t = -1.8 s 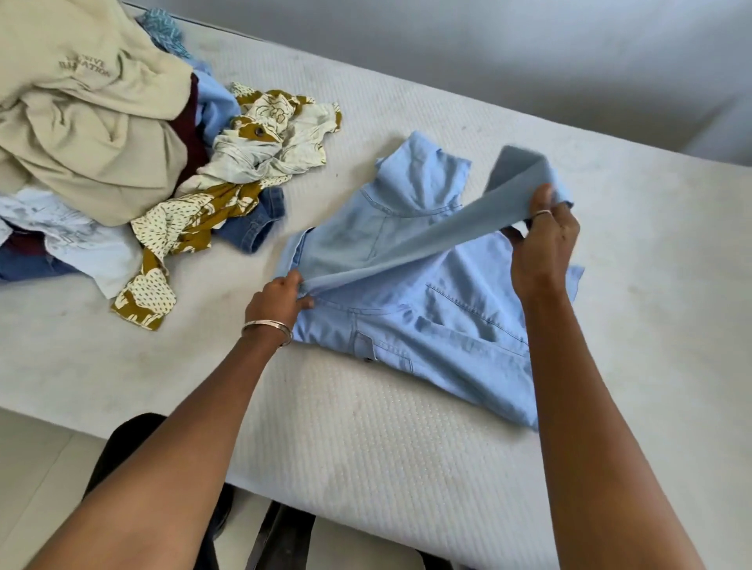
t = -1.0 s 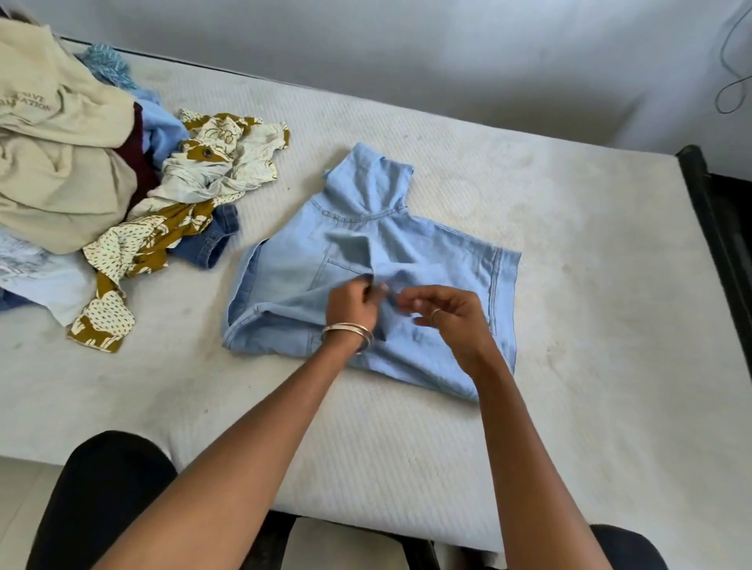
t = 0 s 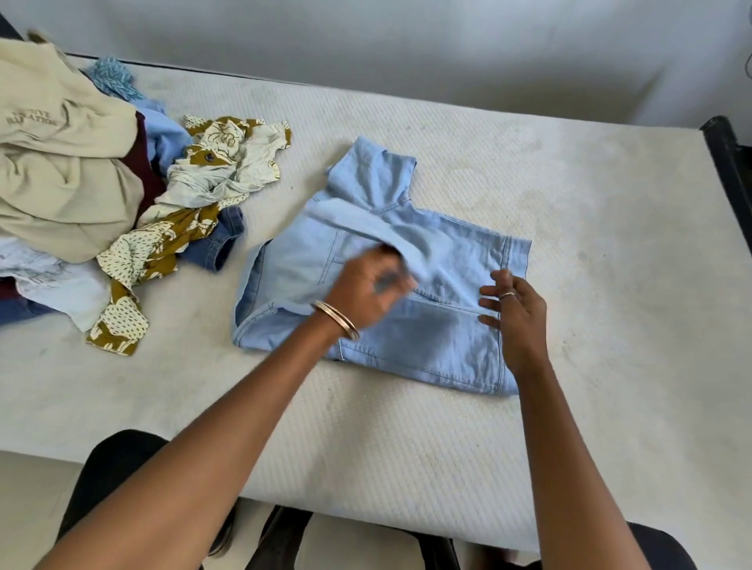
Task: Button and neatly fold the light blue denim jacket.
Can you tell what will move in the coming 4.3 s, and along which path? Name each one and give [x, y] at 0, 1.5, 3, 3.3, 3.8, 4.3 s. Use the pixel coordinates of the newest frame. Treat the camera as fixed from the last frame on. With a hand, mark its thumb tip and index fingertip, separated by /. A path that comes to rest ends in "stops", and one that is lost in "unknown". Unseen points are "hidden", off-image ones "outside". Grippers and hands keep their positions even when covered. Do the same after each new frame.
left hand: [425, 301]/[425, 298] [362, 373]/[380, 361] [384, 373]/[400, 339] [371, 380]/[370, 334] [252, 320]/[247, 315] [300, 320]/[302, 310]
right hand: [511, 272]/[493, 278] [545, 369]/[556, 362] [463, 359]/[479, 328] [428, 347]/[445, 311] [369, 344]/[375, 310] [360, 301]/[356, 266]

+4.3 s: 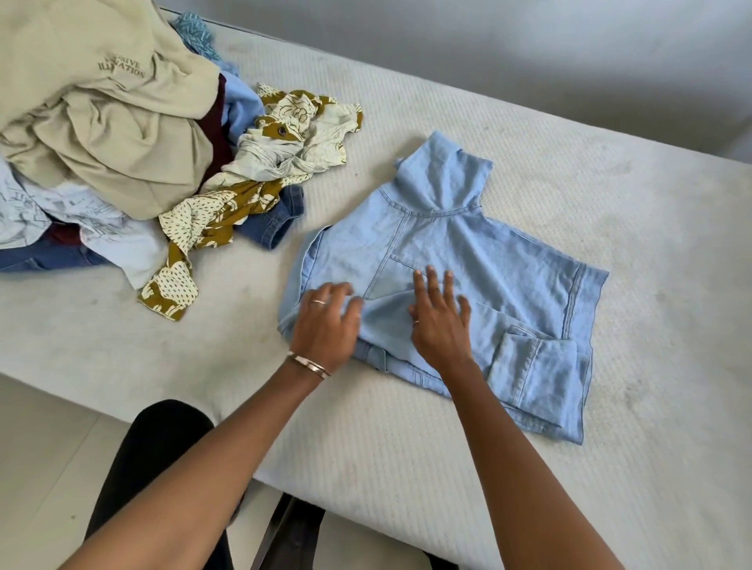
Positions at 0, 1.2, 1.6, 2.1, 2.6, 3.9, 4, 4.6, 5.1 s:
light blue denim jacket: [444, 294] [438, 300] [435, 323] [439, 321] [437, 327] [436, 325] [432, 325] [445, 326] [453, 326]
left hand: [352, 316]/[355, 306] [454, 198]/[440, 199] [399, 330]/[410, 308] [393, 235]/[365, 229] [357, 311]/[365, 310] [339, 243]/[359, 230] [337, 223]/[348, 227] [383, 270]/[385, 258] [375, 229]/[375, 225]
right hand: [416, 307]/[417, 269] [594, 263]/[585, 255] [571, 380]/[556, 334] [470, 276]/[463, 294] [391, 271]/[402, 265] [429, 322]/[444, 321] [436, 317]/[445, 320] [457, 276]/[463, 283] [557, 301]/[590, 317]

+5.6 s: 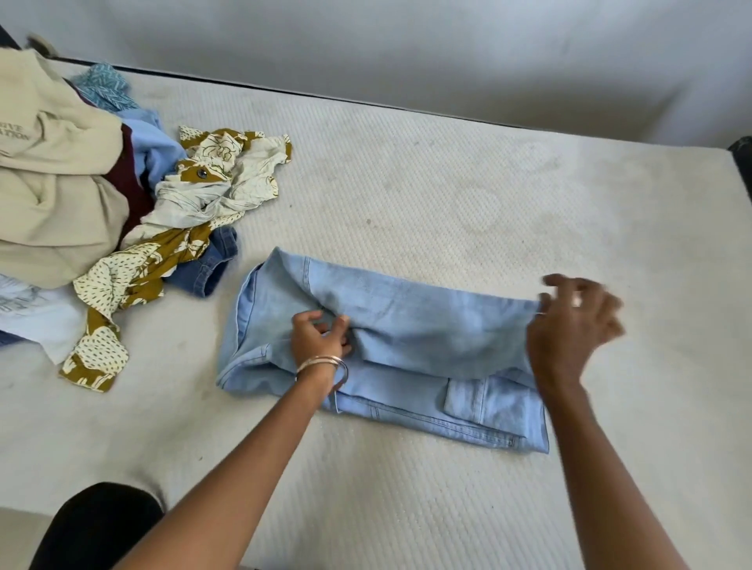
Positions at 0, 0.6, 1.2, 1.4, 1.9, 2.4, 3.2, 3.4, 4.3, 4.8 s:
light blue denim jacket: [388, 350] [396, 344] [399, 352] [402, 355] [403, 350] [381, 347] [376, 346] [373, 349] [370, 347] [312, 314]
left hand: [345, 315]/[323, 314] [307, 267]/[285, 268] [381, 370]/[366, 299] [384, 357]/[371, 296] [425, 378]/[485, 337] [445, 370]/[480, 351] [458, 398]/[465, 340] [449, 398]/[445, 341] [517, 316]/[501, 344] [284, 264]/[281, 276]
right hand: [554, 301]/[549, 287] [371, 377]/[369, 370] [481, 336]/[508, 319] [575, 379]/[552, 405] [595, 364]/[629, 360] [510, 366]/[498, 317] [502, 348]/[545, 332] [464, 370]/[474, 338] [491, 360]/[489, 343] [422, 332]/[414, 315]

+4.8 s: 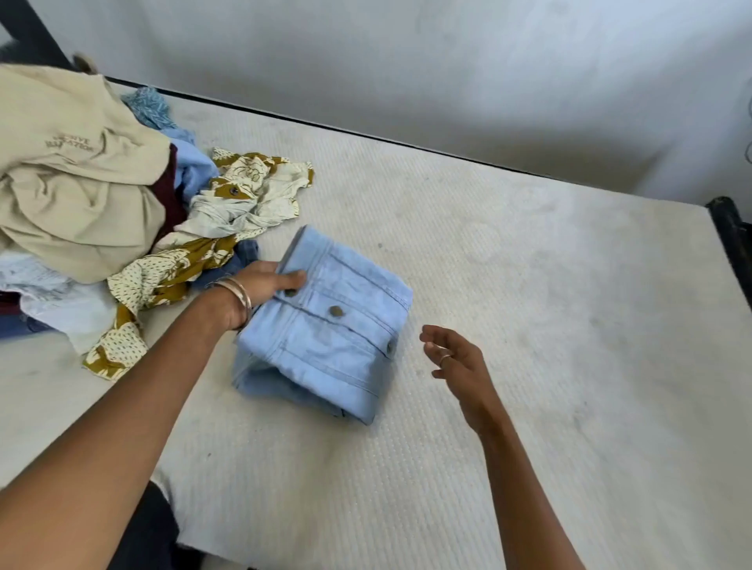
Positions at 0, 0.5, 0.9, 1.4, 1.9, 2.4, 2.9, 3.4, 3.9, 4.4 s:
light blue denim jacket: [329, 323] [290, 329] [303, 331] [303, 340] [410, 312] [398, 412] [404, 434] outside outside outside
left hand: [309, 276]/[305, 287] [265, 293]/[257, 275] [314, 343]/[306, 308] [322, 326]/[310, 326] [317, 298]/[358, 325] [355, 432]/[333, 404] [358, 394]/[354, 407] [618, 523]/[609, 481] outside/[713, 530] outside/[658, 557]
right hand: [427, 347]/[421, 331] [321, 326]/[343, 298] [329, 340]/[335, 309] [338, 336]/[357, 339] [411, 374]/[396, 355] [441, 381]/[451, 385] [433, 431]/[434, 438] [730, 569]/[725, 538] outside outside

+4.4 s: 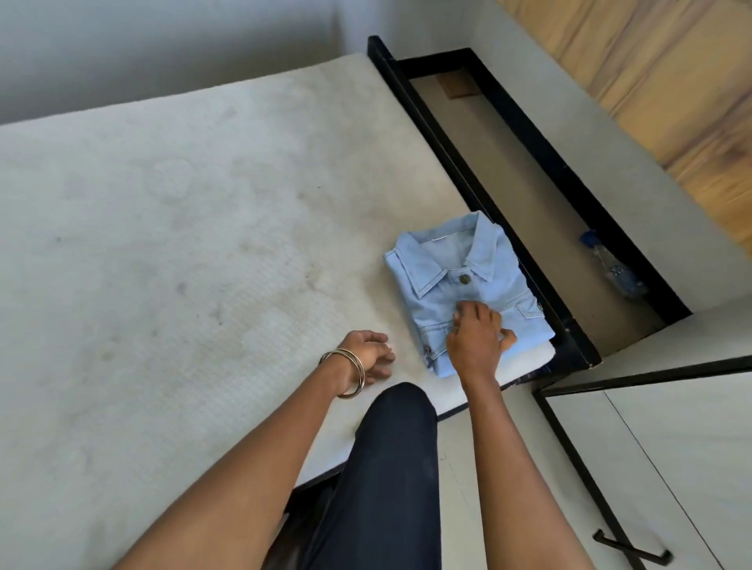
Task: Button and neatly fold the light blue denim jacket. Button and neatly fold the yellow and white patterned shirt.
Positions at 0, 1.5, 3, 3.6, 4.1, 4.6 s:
light blue denim jacket: [468, 291] hidden [447, 302] stops
yellow and white patterned shirt: hidden outside [91, 400] [105, 396] [27, 376] outside
left hand: [387, 352]/[385, 342] outside outside outside outside outside
right hand: [465, 331]/[458, 313] outside [33, 383]/[20, 390] outside outside unknown

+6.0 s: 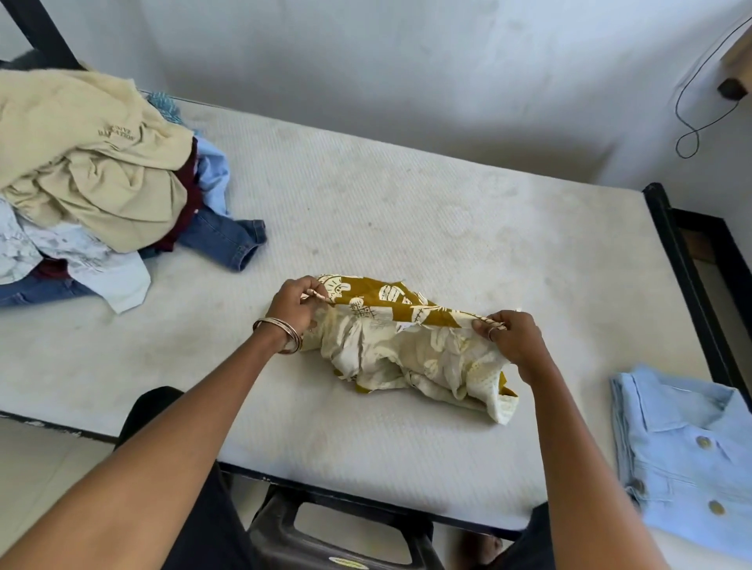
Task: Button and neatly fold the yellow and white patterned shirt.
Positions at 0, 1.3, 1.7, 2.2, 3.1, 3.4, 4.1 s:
left hand: [317, 302]/[326, 299] [334, 366]/[337, 354] [320, 375]/[321, 365] [349, 375]/[351, 369] [395, 374]/[387, 358] [391, 372]/[387, 357] [397, 374]/[390, 358]
right hand: [472, 323]/[478, 329] [459, 371]/[463, 363] [422, 391]/[414, 384] [424, 393]/[416, 383] [408, 372]/[410, 360] [402, 369]/[410, 360] [404, 377]/[411, 365]

